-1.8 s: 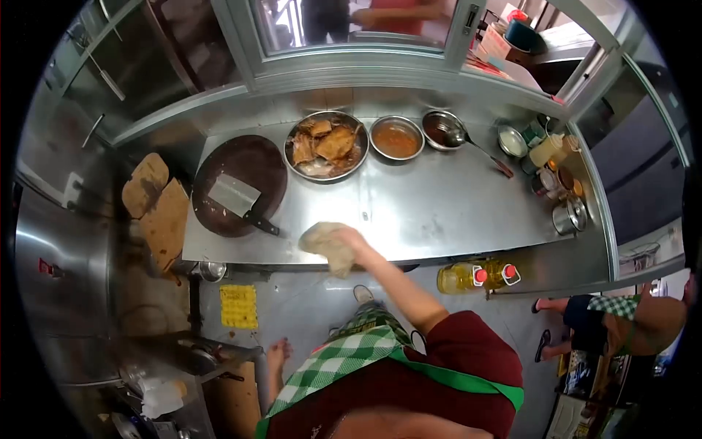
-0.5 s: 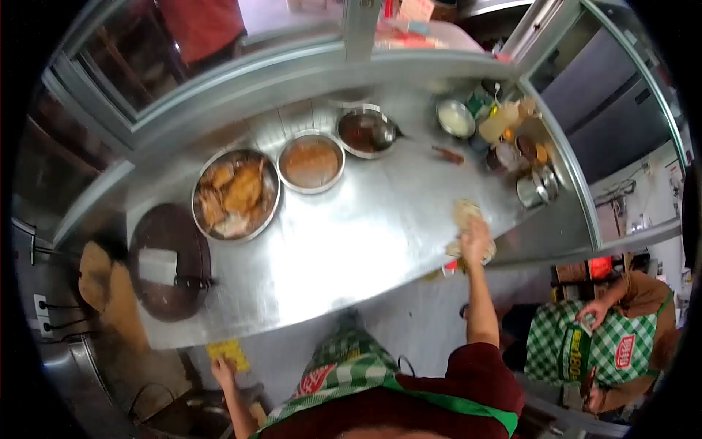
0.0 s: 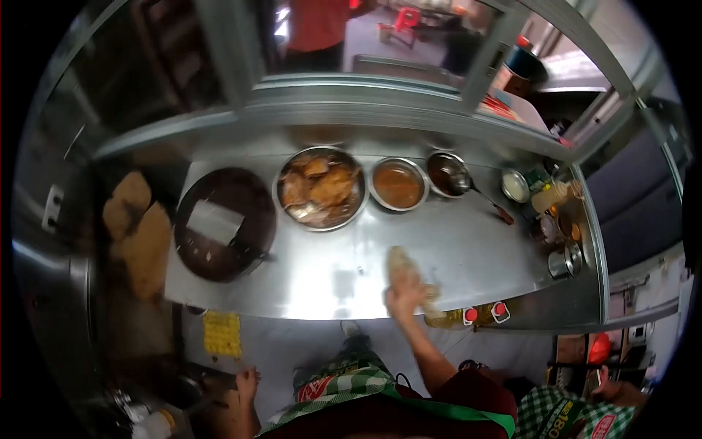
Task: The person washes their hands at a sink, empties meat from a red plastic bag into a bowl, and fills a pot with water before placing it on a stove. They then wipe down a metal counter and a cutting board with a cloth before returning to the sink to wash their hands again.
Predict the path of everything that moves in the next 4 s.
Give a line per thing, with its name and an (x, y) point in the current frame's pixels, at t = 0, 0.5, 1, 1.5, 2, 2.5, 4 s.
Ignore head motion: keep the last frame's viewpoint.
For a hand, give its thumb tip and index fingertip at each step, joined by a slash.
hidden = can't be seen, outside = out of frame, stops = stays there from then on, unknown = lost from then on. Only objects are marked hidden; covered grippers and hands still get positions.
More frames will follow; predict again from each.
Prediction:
beige cleaning cloth: (407, 277) (230, 303) (187, 280) (149, 277) (237, 165) (187, 184) (235, 291)
left hand: (253, 364)/(257, 368) (240, 436)/(245, 436) (178, 321)/(191, 316) (182, 315)/(187, 311) (181, 328)/(181, 330) (173, 311)/(174, 311) (238, 323)/(237, 324)
right hand: (396, 288)/(398, 268) (220, 316)/(210, 301) (177, 288)/(168, 272) (152, 277)/(145, 267) (229, 160)/(233, 156) (177, 191)/(180, 175) (247, 309)/(235, 294)

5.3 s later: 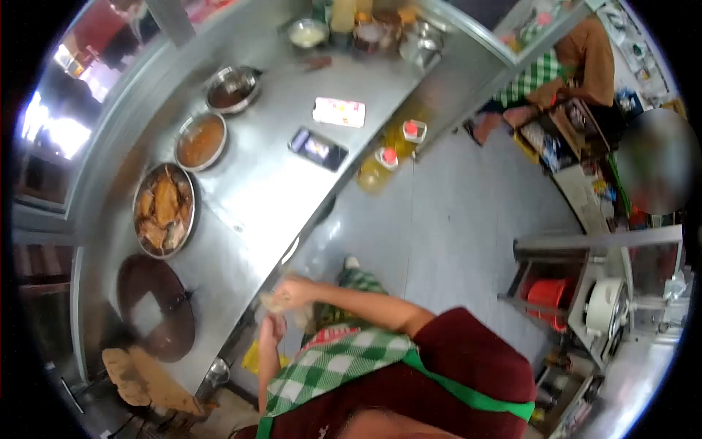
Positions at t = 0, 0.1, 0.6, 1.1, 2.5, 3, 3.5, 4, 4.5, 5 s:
beige cleaning cloth: (279, 304) (332, 291) (455, 210) (409, 211) (391, 230) (391, 202) (403, 241) (395, 247) (390, 194) (387, 85)
left hand: (273, 317)/(275, 318) (278, 303)/(280, 307) (338, 247)/(342, 252) (302, 290)/(305, 292) (310, 265)/(320, 274) (295, 248)/(306, 254) (321, 268)/(331, 271) (329, 226)/(341, 231) (306, 264)/(320, 266) (322, 183)/(334, 186)
right hand: (283, 308)/(279, 304) (315, 281)/(311, 279) (463, 204)/(452, 200) (416, 206)/(402, 202) (401, 221)/(389, 217) (397, 195)/(385, 189) (412, 231)/(400, 224) (404, 240)/(389, 232) (399, 190)/(386, 178) (390, 82)/(380, 74)

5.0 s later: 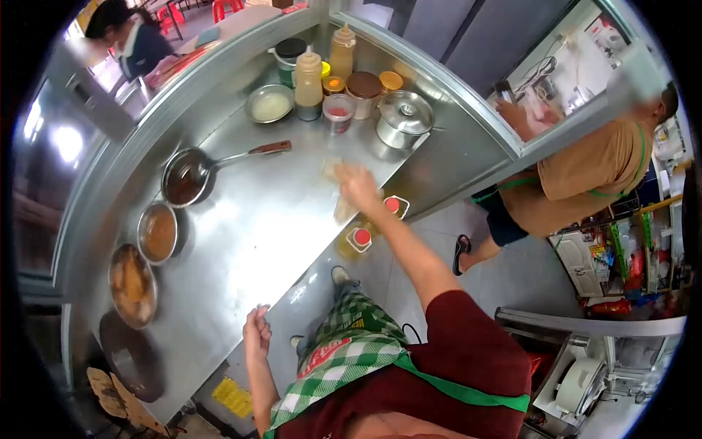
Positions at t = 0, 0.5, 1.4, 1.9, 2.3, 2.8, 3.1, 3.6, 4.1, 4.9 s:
beige cleaning cloth: (341, 189) (381, 154) (257, 319) (253, 244) (194, 236) (177, 395) (161, 426) outside outside (394, 381)
left hand: (255, 310)/(268, 310) (270, 272)/(281, 275) (240, 349)/(248, 343) (278, 418)/(282, 420) outside outside outside outside outside (286, 412)/(289, 416)
right hand: (347, 184)/(335, 174) (375, 158)/(373, 140) (256, 348)/(247, 352) (256, 260)/(249, 243) (191, 232)/(185, 222) (188, 394)/(175, 395) (169, 426)/(160, 426) outside outside (392, 372)/(385, 369)

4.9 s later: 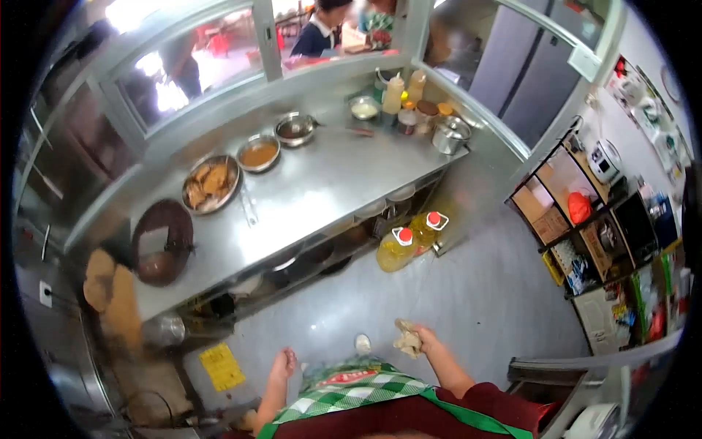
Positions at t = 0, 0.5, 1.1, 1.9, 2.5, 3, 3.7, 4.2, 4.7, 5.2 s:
beige cleaning cloth: (408, 338) (345, 315) (309, 322) (313, 437) outside outside hidden hidden hidden hidden
left hand: (287, 348)/(288, 351) (301, 341)/(308, 348) (299, 334)/(312, 347) outside/(302, 437) outside outside unknown
right hand: (410, 324)/(404, 322) (344, 306)/(337, 303) (309, 311)/(303, 306) (306, 433)/(303, 432) outside outside unknown

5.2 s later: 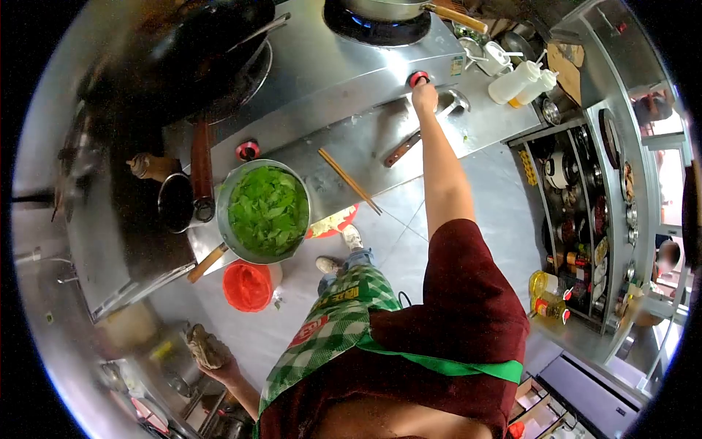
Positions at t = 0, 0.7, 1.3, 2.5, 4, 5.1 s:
beige cleaning cloth: (206, 347) (209, 337) (213, 339) (94, 294) (81, 280) (76, 264)
black wok with wooden handle: (197, 53) (197, 53) (203, 57) (212, 38) (212, 38) hidden
left hand: (215, 349)/(202, 334) (199, 349)/(198, 330) (204, 354)/(203, 332) (85, 317)/(93, 296) (116, 343)/(119, 341) (78, 278)/(80, 278)
right hand: (423, 76)/(425, 89) (405, 135)/(424, 143) (190, 184)/(199, 176) (92, 305)/(83, 292) (86, 292)/(83, 286) (72, 282)/(75, 283)

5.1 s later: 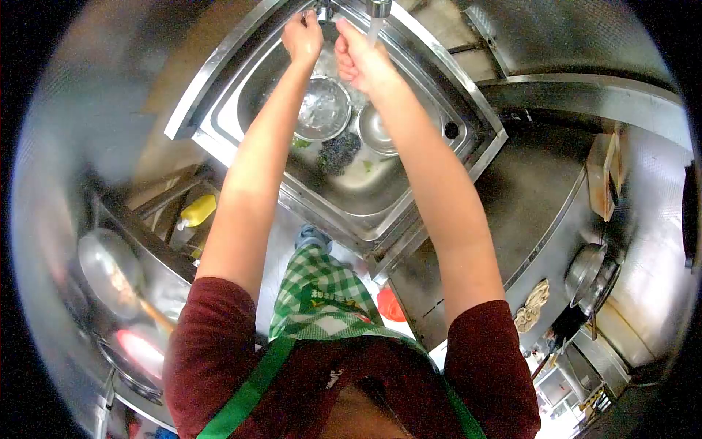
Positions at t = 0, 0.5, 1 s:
left hand: (315, 12)/(305, 14) (321, 15)/(315, 22) (357, 70)/(374, 71)
right hand: (340, 22)/(343, 48) (342, 52)/(351, 61) (346, 59)/(345, 65)

